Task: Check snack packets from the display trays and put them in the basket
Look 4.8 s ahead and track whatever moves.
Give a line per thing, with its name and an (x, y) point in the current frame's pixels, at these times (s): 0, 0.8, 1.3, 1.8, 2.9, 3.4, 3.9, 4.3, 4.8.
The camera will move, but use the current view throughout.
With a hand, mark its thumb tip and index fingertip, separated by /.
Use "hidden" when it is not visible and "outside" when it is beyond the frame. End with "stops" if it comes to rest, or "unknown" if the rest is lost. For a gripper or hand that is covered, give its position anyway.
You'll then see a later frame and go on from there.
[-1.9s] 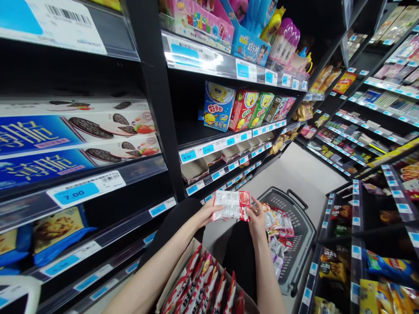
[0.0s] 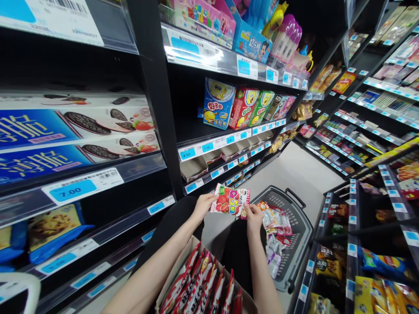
red and white strawberry candy packet: (230, 201) (235, 201) (235, 207) (228, 197) (233, 207) (256, 225) (279, 242) hidden hidden
left hand: (219, 195)/(220, 194) (222, 196)/(223, 192) (228, 202)/(231, 201) (223, 194)/(225, 192) (223, 197)/(224, 195) (229, 206)/(228, 205) unknown
right hand: (246, 202)/(244, 207) (247, 206)/(246, 197) (243, 205)/(241, 198) (235, 208)/(245, 194) (253, 204)/(253, 203) unknown

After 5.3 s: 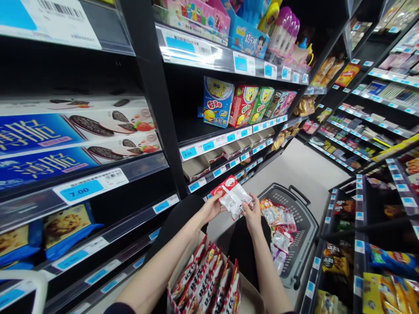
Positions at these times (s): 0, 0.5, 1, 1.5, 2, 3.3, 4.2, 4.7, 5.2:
red and white strawberry candy packet: (231, 197) (233, 201) (233, 202) (233, 203) (233, 198) (233, 200) (232, 200) (285, 220) (284, 235)
left hand: (227, 193)/(231, 192) (228, 197)/(230, 193) (226, 195)/(226, 192) (225, 195)/(228, 194) (222, 195)/(222, 193) (222, 191)/(224, 187) (224, 193)/(225, 187) (233, 213)/(235, 210) (231, 229)/(231, 226)
right hand: (244, 200)/(245, 194) (249, 200)/(248, 194) (247, 202)/(245, 203) (251, 199)/(248, 199) (248, 200)/(247, 204) (251, 199)/(251, 196) (246, 199)/(245, 197) (293, 225)/(291, 222) (293, 241)/(289, 241)

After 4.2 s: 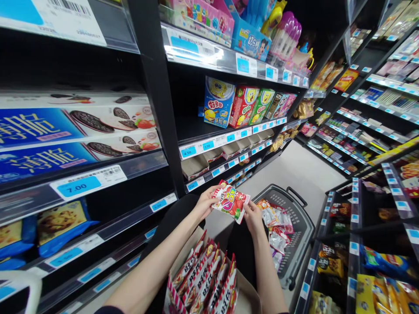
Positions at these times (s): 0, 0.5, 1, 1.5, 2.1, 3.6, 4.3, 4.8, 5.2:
red and white strawberry candy packet: (230, 201) (282, 222) (281, 237) (281, 237) (281, 237) (281, 237) (281, 237) hidden hidden
red and white strawberry candy packet: hidden hidden hidden hidden hidden hidden (307, 267) (343, 234) (384, 260)
cardboard display tray of candy packets: (210, 279) (210, 279) (210, 279) outside (271, 312) outside stops
left hand: (222, 193)/(223, 187) (230, 213)/(232, 211) (228, 229)/(228, 227) unknown
right hand: (244, 200)/(243, 198) (289, 226)/(288, 224) (289, 242)/(286, 243) (267, 301)/(260, 282) (282, 279)/(271, 266) unknown

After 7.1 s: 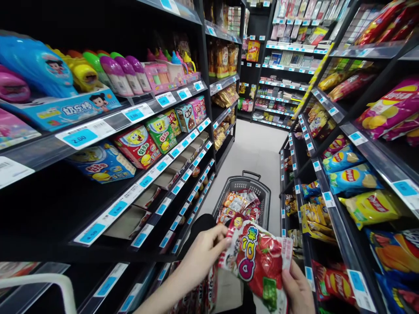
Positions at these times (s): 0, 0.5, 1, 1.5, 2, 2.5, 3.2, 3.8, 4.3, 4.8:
red and white strawberry candy packet: (257, 261) (242, 255) (245, 256) (247, 264) (243, 269) (249, 251) (234, 274) (236, 231) (244, 257) (246, 263)
left hand: (235, 247)/(232, 241) (231, 261)/(239, 234) (230, 270)/(231, 237) (231, 260)/(236, 261) (227, 246)/(231, 242) (222, 245)/(231, 249) (233, 257)/(254, 274) (229, 230)/(230, 216) (228, 271)/(231, 239) (233, 257)/(232, 265)
right hand: (278, 266)/(263, 265) (258, 263)/(266, 237) (263, 266)/(263, 260) (269, 267)/(266, 270) (270, 258)/(268, 261) (273, 260)/(268, 254) (267, 247)/(254, 249) (259, 259)/(260, 236) (272, 276)/(275, 237) (274, 268)/(271, 278)

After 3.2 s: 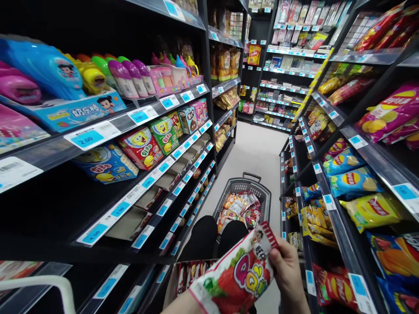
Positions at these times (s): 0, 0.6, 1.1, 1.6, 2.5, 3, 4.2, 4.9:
red and white strawberry candy packet: (237, 275) (238, 232) (246, 258) (249, 264) (259, 225) (252, 222) hidden hidden
red and white strawberry candy packet: hidden hidden hidden hidden hidden (227, 270) (234, 267) (244, 271)
left hand: (236, 258)/(257, 275) (232, 231)/(232, 217) (231, 272)/(234, 240) (236, 258)/(235, 266) (210, 272)/(211, 266) (220, 251)/(227, 253) (228, 281)/(232, 238) (228, 257)/(227, 269)
right hand: (269, 248)/(256, 250) (261, 260)/(262, 237) (275, 277)/(277, 238) (277, 269)/(273, 279) (266, 229)/(269, 227) (263, 252)/(256, 240) (263, 272)/(261, 247) (280, 270)/(275, 282)

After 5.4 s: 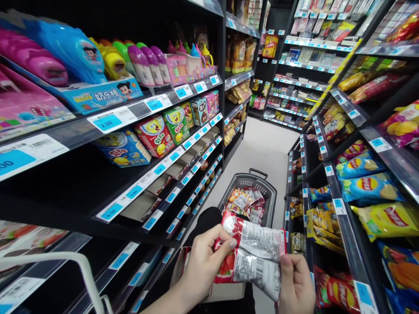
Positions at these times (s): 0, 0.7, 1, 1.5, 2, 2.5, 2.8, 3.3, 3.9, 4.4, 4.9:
red and white strawberry candy packet: (251, 256) (252, 260) (250, 265) (258, 251) (261, 256) (247, 238) (254, 249) (256, 252) (249, 267) (253, 247) (250, 258)
left hand: (235, 237)/(228, 254) (239, 241)/(230, 256) (235, 245)/(233, 244) (230, 240)/(229, 255) (234, 238)/(236, 233) (239, 250)/(245, 218) (237, 253)/(230, 207) (233, 243)/(238, 248) (229, 243)/(226, 242) (223, 238)/(226, 250) (226, 229)/(211, 248)
right hand: (284, 256)/(279, 268) (288, 261)/(283, 276) (284, 261)/(282, 261) unknown

